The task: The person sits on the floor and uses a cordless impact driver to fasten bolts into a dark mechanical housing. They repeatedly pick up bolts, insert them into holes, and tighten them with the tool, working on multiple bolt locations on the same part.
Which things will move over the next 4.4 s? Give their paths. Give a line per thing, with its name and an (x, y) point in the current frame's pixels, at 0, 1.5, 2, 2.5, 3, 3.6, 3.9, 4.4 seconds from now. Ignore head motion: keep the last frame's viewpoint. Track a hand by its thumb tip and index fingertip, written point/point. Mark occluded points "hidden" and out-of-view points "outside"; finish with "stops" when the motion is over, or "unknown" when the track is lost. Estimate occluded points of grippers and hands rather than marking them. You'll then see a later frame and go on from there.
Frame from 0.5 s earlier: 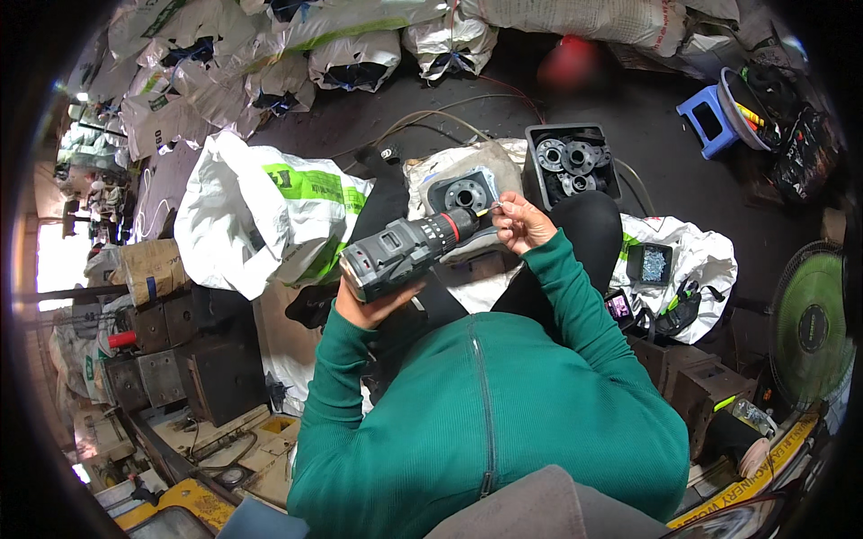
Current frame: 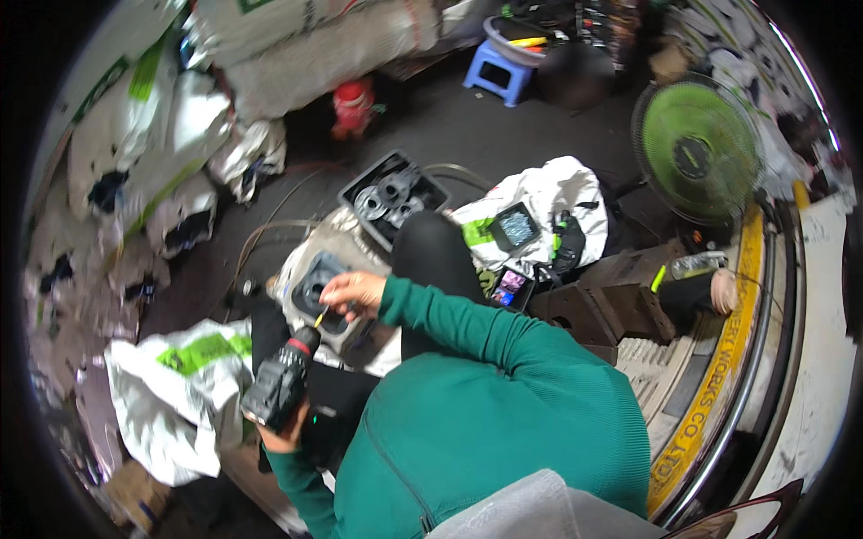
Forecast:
gray cordless impact driver: (280, 381) (274, 321) (278, 328) (285, 326) (296, 326) (295, 325) (287, 334) (297, 332)
left hand: (306, 398)/(285, 374) (295, 336)/(275, 323) (295, 341)/(280, 331) (301, 340)/(287, 329) (305, 340)/(291, 328) (308, 342)/(292, 327) (309, 346)/(290, 331) (319, 347)/(299, 329)
right hand: (328, 298)/(324, 299) (340, 288)/(340, 298) (328, 283)/(339, 290) (328, 286)/(336, 293) (330, 289)/(337, 297) (327, 284)/(334, 288) (344, 266)/(332, 278) (342, 276)/(331, 289)

